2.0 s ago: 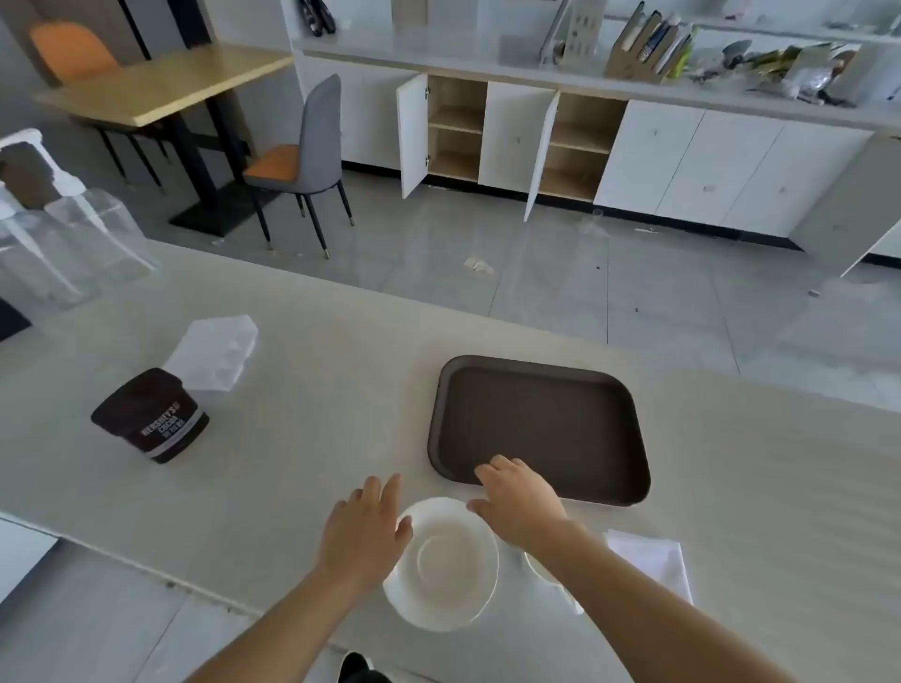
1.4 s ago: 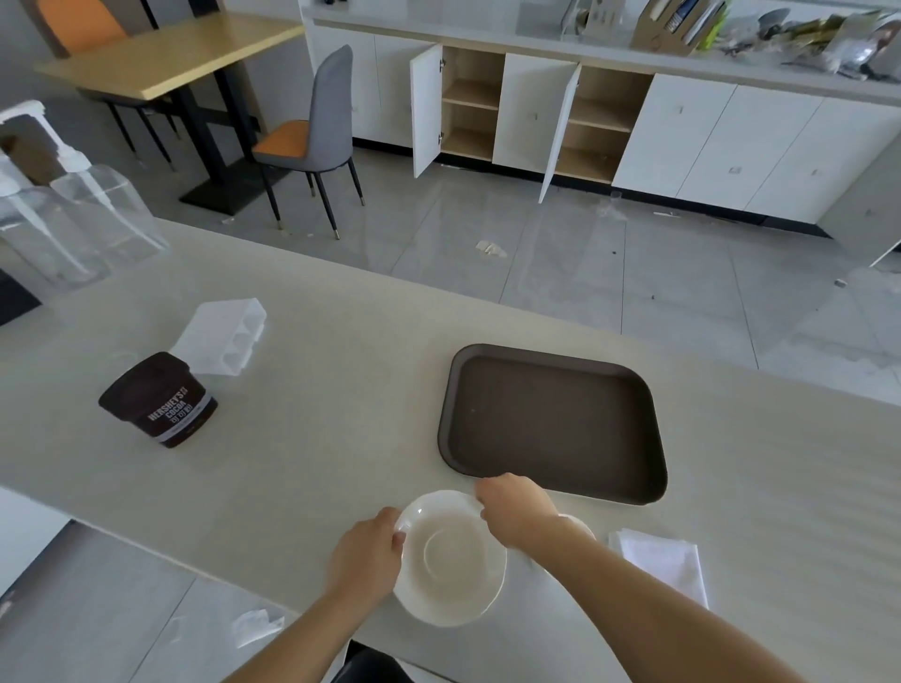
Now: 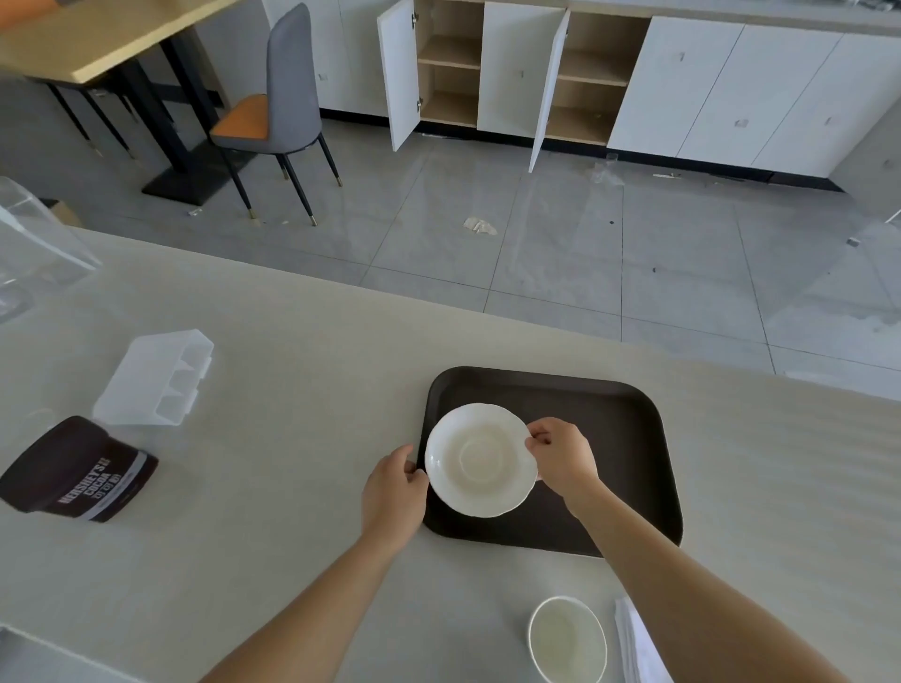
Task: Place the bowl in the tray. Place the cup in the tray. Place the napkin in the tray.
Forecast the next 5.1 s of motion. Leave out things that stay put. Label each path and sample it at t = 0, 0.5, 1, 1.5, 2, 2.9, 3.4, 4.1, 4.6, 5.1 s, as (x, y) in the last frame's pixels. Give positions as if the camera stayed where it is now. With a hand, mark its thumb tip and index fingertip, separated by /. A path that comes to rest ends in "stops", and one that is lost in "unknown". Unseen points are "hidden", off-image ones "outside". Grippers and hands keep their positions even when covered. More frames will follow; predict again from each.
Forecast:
white cup with handle: (567, 641) (567, 641) (567, 641) (567, 641) (563, 637) (573, 487) stops
folded white napkin: (638, 648) (638, 648) (638, 648) (638, 648) (638, 648) (638, 648) (638, 648) (638, 648) (638, 648) (674, 678)
left hand: (414, 472)/(411, 445) (406, 481)/(426, 466) (408, 478)/(419, 451) (392, 514)/(395, 484) stops
right hand: (535, 440)/(523, 438) (538, 445)/(527, 441) (532, 459)/(530, 453) (612, 601)/(608, 616) outside/(589, 632) (608, 492)/(596, 477) (612, 484)/(598, 471) (659, 551)/(657, 522) (697, 649)/(737, 632) (691, 651)/(715, 664)

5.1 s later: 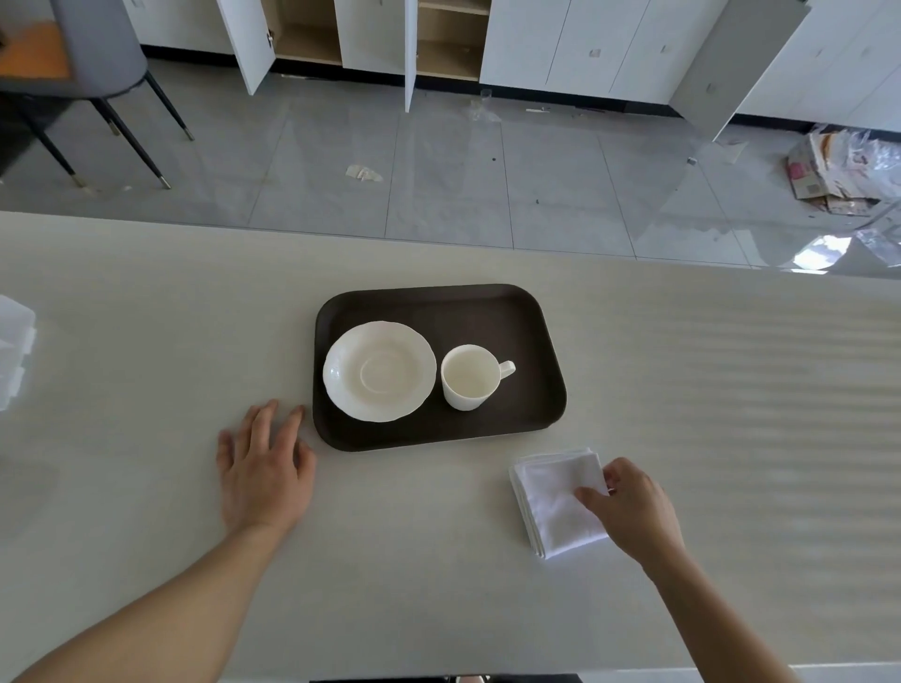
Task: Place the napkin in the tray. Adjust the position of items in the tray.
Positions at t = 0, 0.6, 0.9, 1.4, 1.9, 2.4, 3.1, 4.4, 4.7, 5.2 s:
white shallow bowl: (380, 370) (380, 370) (380, 370) (380, 370) (380, 370) (380, 370) (380, 370) (375, 337) stops
folded white napkin: (562, 501) (586, 386) (560, 350) (538, 365) (541, 370) (538, 370) (520, 369) stops
right hand: (580, 488)/(599, 492) (607, 367)/(615, 363) (587, 350)/(594, 346) (554, 382)/(568, 382) (565, 389)/(575, 391) (568, 376)/(570, 378) (469, 317)/(468, 314) (411, 296)/(407, 301) (410, 297)/(407, 300) (407, 291)/(402, 295)

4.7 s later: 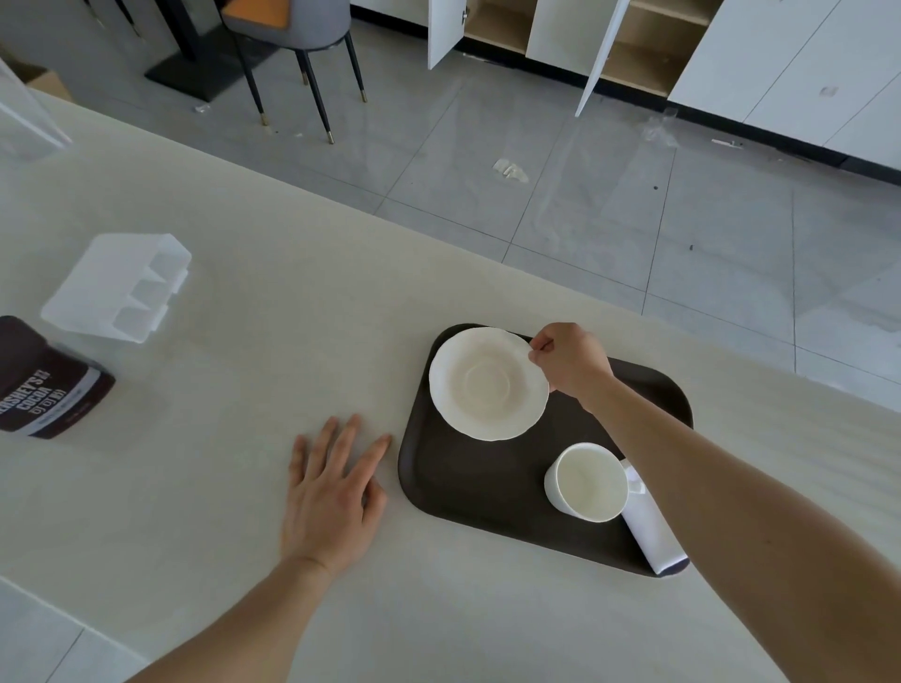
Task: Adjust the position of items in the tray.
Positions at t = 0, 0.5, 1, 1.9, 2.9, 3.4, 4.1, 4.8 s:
white cup with handle: (587, 482) (587, 482) (587, 482) (587, 482) (583, 456) (594, 410) (586, 391) (583, 389)
right hand: (539, 351)/(534, 353) (538, 344)/(530, 345) (541, 347)/(530, 349) (587, 367)/(574, 368) (635, 480)/(626, 476) (614, 443)/(614, 465) (577, 421)/(579, 443) (572, 420)/(576, 441)

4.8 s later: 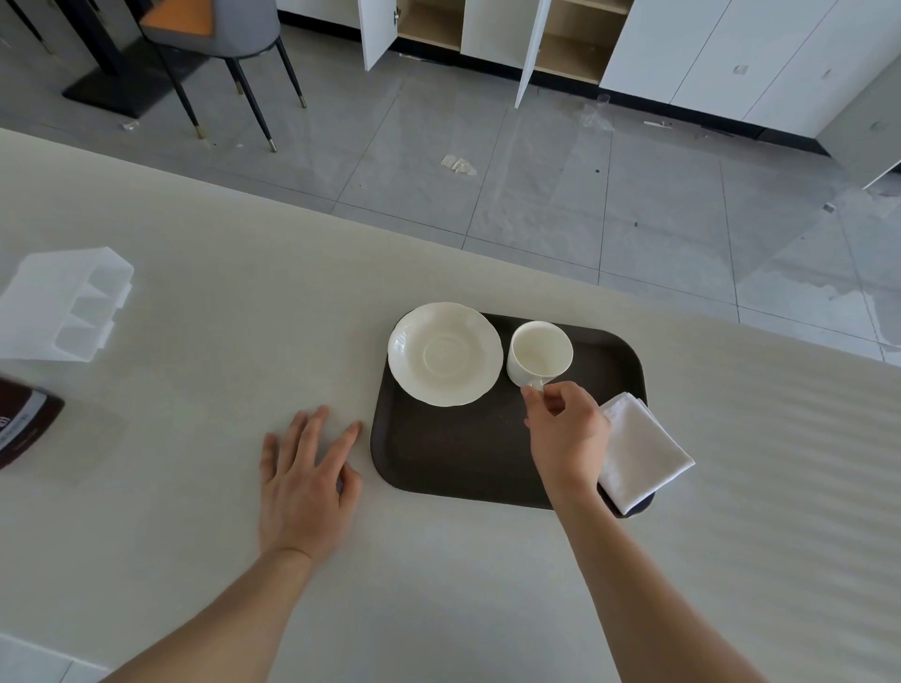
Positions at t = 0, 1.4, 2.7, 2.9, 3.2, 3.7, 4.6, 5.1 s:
folded white napkin: (639, 452) (613, 449) (601, 447) (606, 450) (607, 452) (626, 455) (616, 421) (615, 402)
left hand: (339, 468)/(351, 428) (338, 468)/(349, 429) (341, 470)/(351, 432) (342, 472)/(351, 433) (352, 471)/(359, 437) (578, 477)/(575, 456) (542, 472)/(564, 474) (555, 455)/(570, 458)
right hand: (531, 383)/(537, 403) (624, 435)/(621, 441) (632, 456)/(646, 442) (636, 471)/(650, 487) (631, 472)/(639, 450) (646, 489)/(640, 456) (627, 463)/(626, 439) (629, 443)/(626, 421)

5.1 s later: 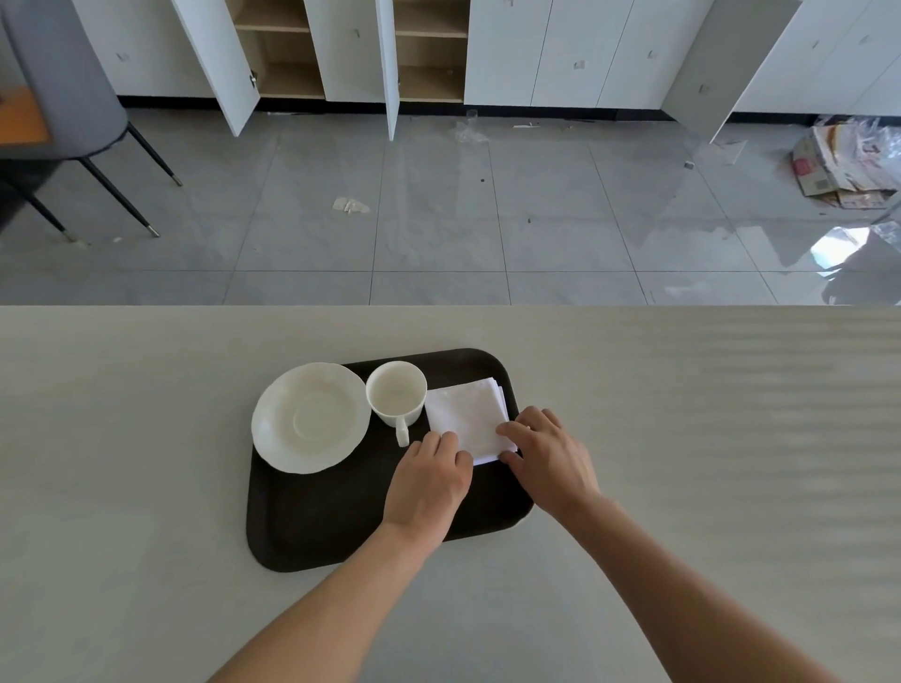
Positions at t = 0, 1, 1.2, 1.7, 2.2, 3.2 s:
folded white napkin: (469, 421) (464, 399) (465, 398) (463, 396) (462, 397) (461, 415)
left hand: (437, 485)/(447, 485) (450, 470)/(456, 456) (452, 468)/(457, 452) (475, 466)/(469, 421) (488, 472)/(479, 416) (446, 475)/(427, 406)
right hand: (505, 451)/(500, 430) (501, 430)/(496, 412) (500, 429)/(495, 411) (495, 431)/(494, 407) (487, 397)/(485, 361) (480, 393)/(479, 363)

